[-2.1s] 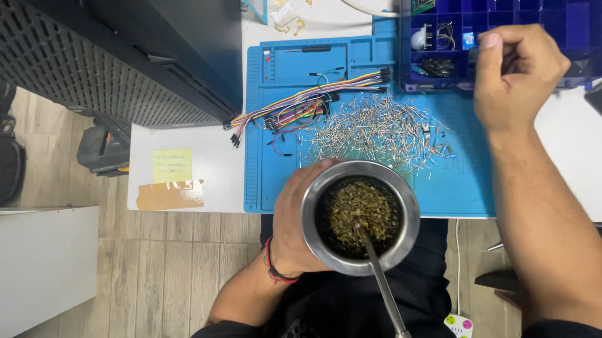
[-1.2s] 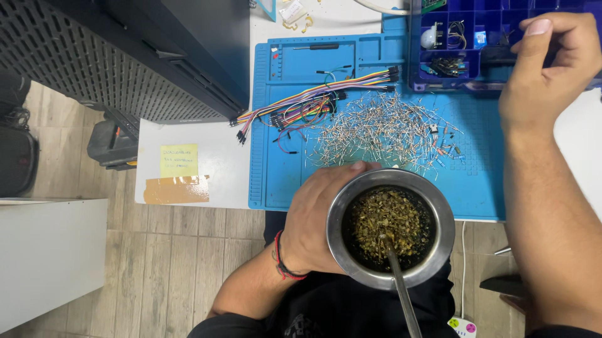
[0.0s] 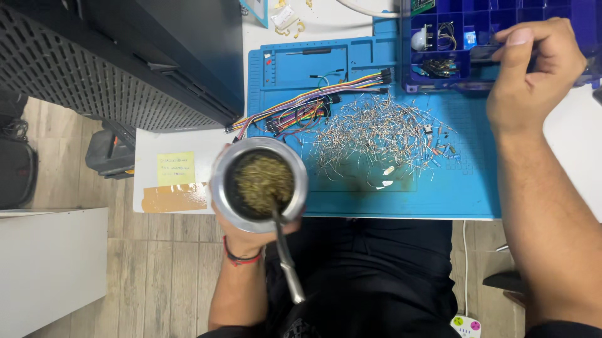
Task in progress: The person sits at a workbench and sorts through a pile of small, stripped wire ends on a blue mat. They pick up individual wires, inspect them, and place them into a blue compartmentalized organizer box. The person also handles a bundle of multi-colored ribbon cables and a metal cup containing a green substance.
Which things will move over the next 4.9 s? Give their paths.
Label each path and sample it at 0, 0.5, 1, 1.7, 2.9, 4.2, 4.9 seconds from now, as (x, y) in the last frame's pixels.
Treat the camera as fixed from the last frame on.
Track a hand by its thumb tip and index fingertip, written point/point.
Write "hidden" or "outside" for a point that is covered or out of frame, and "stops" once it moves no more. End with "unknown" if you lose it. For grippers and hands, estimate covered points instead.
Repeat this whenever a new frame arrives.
metal mate cup with straw: (259, 184) (177, 163) (155, 154) (157, 153) (164, 150) stops
left hand: (298, 226)/(227, 156) (221, 174)/(144, 157) (199, 158)/(124, 158) (198, 159)/(127, 153) (330, 209)/(309, 185) (373, 108)/(376, 107) (376, 110)/(375, 107)
right hand: (524, 29)/(503, 43) (388, 133)/(390, 122) (380, 139)/(371, 118) (374, 137)/(370, 130) (380, 125)/(377, 120) (393, 97)/(394, 103) (388, 110)/(393, 107)

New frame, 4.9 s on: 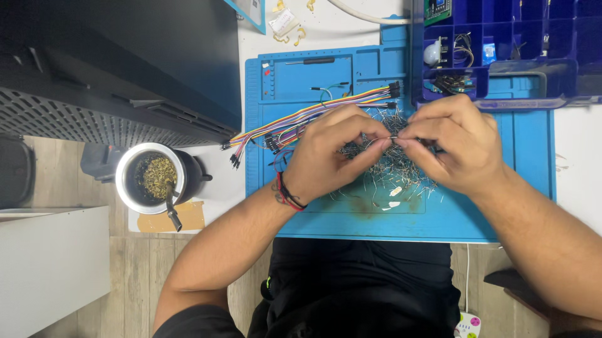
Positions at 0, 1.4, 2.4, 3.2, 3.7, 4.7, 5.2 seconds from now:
left hand: (387, 141)/(386, 138) (386, 136)/(385, 135) (386, 137)/(386, 137) (387, 136)/(382, 121) (347, 105)/(358, 92) (192, 214)/(90, 231) (199, 189)/(130, 172)
right hand: (399, 135)/(405, 132) (406, 128)/(402, 132) (397, 133)/(400, 133) outside (541, 35)/(580, 27) (395, 154)/(395, 146) (380, 162)/(365, 139)

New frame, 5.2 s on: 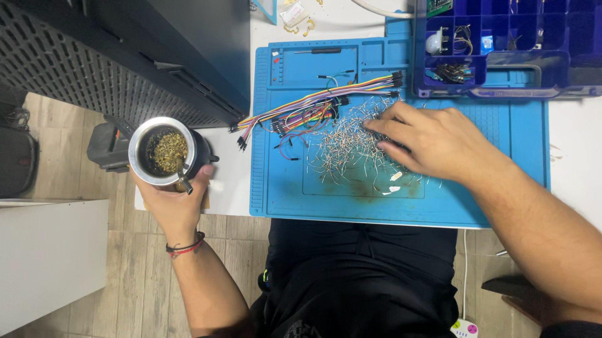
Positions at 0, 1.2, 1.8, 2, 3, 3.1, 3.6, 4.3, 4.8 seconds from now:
metal mate cup with straw: (167, 151) (382, 201) (413, 221) (403, 213) (414, 220) (415, 223) (421, 232) (412, 227) (415, 230)
left hand: (207, 167)/(142, 145) (398, 249)/(364, 157) (409, 274)/(384, 163) (404, 275)/(373, 160) (413, 284)/(386, 163) (414, 284)/(389, 167) (420, 292)/(396, 179) (411, 287)/(386, 168) (411, 296)/(386, 171)
right hand: (382, 145)/(368, 122) (377, 132)/(380, 129) (378, 124)/(371, 104) (377, 124)/(369, 113) (386, 129)/(372, 117) (385, 127)/(375, 119) (389, 122)/(375, 119) (379, 124)/(381, 121) (376, 127)/(379, 122)

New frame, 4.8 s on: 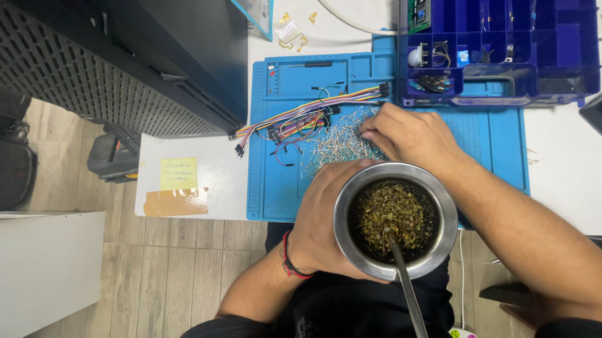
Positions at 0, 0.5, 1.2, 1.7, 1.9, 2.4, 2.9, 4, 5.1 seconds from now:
metal mate cup with straw: (395, 221) (402, 224) (268, 183) (283, 192) (322, 206) (369, 223) (362, 217) (156, 178) (159, 174)
left hand: (394, 282)/(369, 168) (397, 283)/(375, 169) (308, 249)/(273, 153) (314, 257)/(290, 162) (334, 260)/(309, 164) (366, 277)/(347, 179) (364, 278)/(346, 173) (195, 198)/(169, 177) (394, 134)/(393, 96)
right hand: (364, 133)/(366, 129) (366, 133)/(369, 131) (368, 131)/(371, 128) (367, 127)/(366, 125) (368, 128)/(371, 129) (371, 131)/(370, 126) (373, 129)/(368, 126) (373, 128)/(367, 121) (390, 118)/(401, 114)

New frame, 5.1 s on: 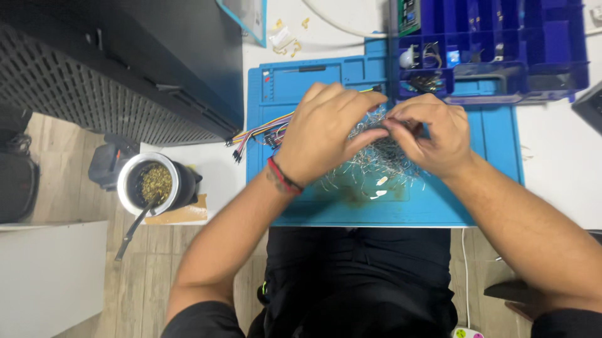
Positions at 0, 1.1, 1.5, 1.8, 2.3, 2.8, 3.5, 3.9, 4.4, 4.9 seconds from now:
left hand: (386, 135)/(384, 98) (384, 119)/(386, 108) (382, 116)/(389, 115) (380, 113)/(389, 113) (380, 115)/(389, 112) (379, 114)/(388, 111) (380, 117)/(385, 111) (384, 124)/(389, 117) (382, 123)/(385, 108) (378, 120)/(377, 118)

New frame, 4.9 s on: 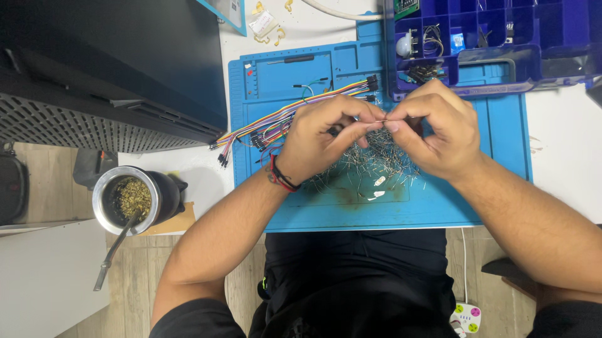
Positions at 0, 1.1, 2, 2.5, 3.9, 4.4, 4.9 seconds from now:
small thin metal wire piece: (384, 120) (376, 120) (383, 134) (385, 134) (391, 125) hidden hidden
left hand: (373, 124)/(373, 123) (374, 124)/(377, 120) (381, 134)/(381, 134) (381, 135)/(381, 135) (381, 133)/(384, 120) (369, 109)/(371, 90) (350, 106)/(367, 95)
right hand: (387, 116)/(389, 116) (388, 117)/(393, 116) (381, 135)/(388, 130) (387, 133)/(387, 130) (397, 116)/(399, 118) outside/(544, 19) unknown

